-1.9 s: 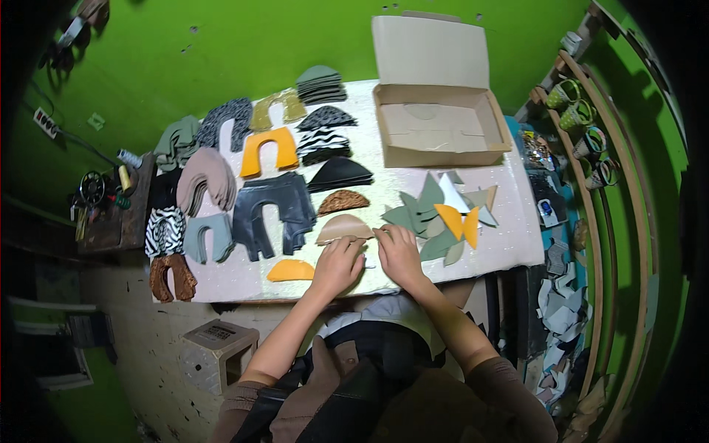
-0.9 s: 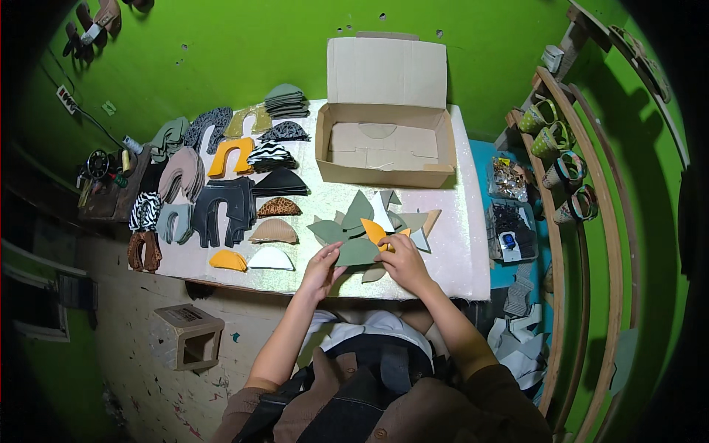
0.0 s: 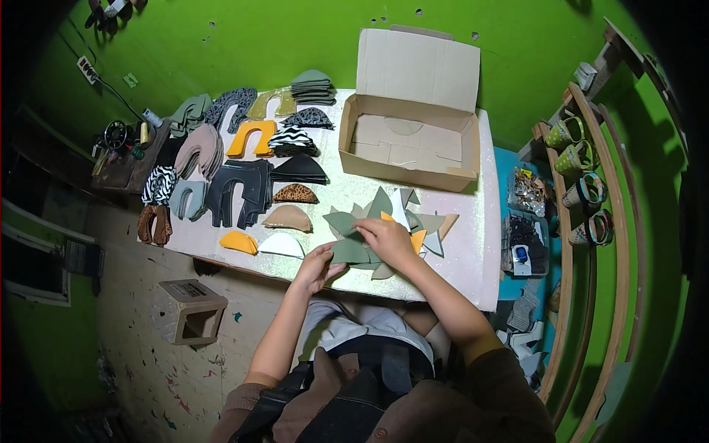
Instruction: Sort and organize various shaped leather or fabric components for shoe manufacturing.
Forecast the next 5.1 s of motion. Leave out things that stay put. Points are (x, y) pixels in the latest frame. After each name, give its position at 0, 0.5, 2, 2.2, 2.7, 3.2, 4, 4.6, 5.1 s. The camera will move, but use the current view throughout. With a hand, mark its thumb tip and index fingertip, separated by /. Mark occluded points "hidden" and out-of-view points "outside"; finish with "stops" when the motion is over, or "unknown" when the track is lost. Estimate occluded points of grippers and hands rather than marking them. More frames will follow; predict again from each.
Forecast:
green half-moon leather pieces: (352, 253) (343, 250) (336, 223) (322, 184) (303, 77) stops
green half-moon leather pieces: (379, 205) (379, 205) (379, 205) (379, 205) (379, 205) (379, 205) (367, 214) (357, 220) (351, 238)
left hand: (331, 251)/(337, 244) (321, 241)/(339, 243) (326, 231)/(329, 214) (314, 198)/(314, 180) (294, 89)/(294, 79) (303, 89)/(304, 83) (345, 193)/(347, 179) (364, 232)/(359, 226) (344, 244)/(349, 243)
right hand: (360, 229)/(359, 223) (360, 249)/(355, 246) (346, 232)/(346, 220) (339, 194)/(338, 184) (319, 85)/(322, 80) (328, 86)/(327, 83) (377, 171)/(375, 152) (376, 237)/(373, 238) (365, 251)/(360, 249)

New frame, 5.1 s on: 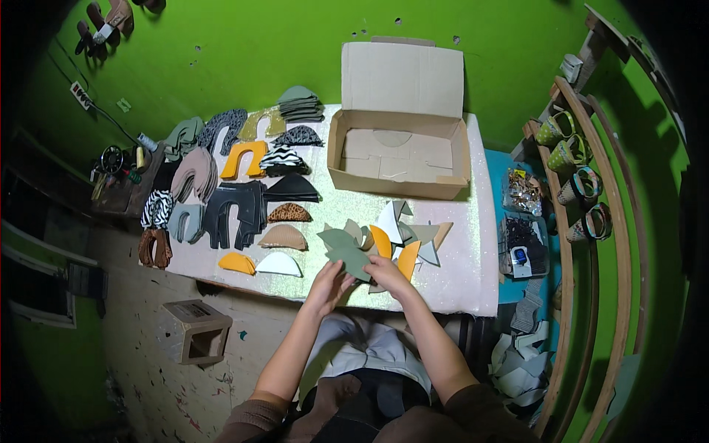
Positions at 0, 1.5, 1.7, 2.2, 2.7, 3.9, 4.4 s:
green half-moon leather pieces: (347, 254) (291, 228) (284, 231) (280, 211) (298, 128) (297, 94) (297, 94)
left hand: (340, 260)/(345, 259) (279, 227)/(289, 225) (276, 228)/(285, 223) (273, 212)/(277, 206) (281, 135)/(284, 133) (294, 202)/(300, 187) (341, 260)/(347, 249)
right hand: (361, 265)/(357, 263) (295, 218)/(296, 213) (289, 221)/(294, 216) (285, 211)/(292, 208) (307, 129)/(310, 128) (311, 192)/(304, 183) (387, 250)/(396, 236)

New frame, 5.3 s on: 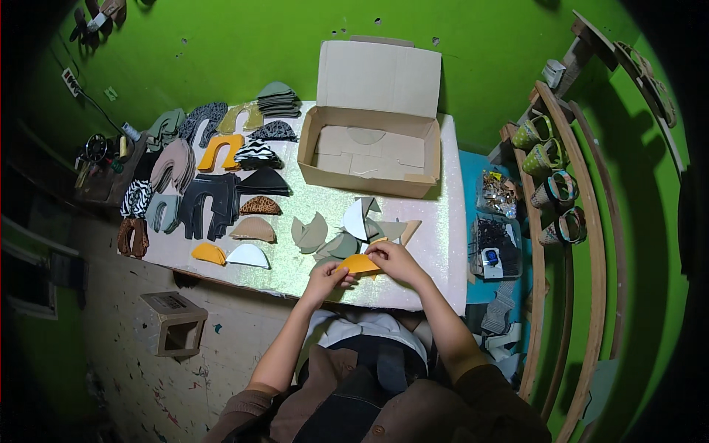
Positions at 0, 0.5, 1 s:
orange half-moon leather piece: (379, 241) (374, 258) (359, 253)
left hand: (345, 268)/(350, 266) (327, 263)/(338, 259) (350, 258)/(356, 257)

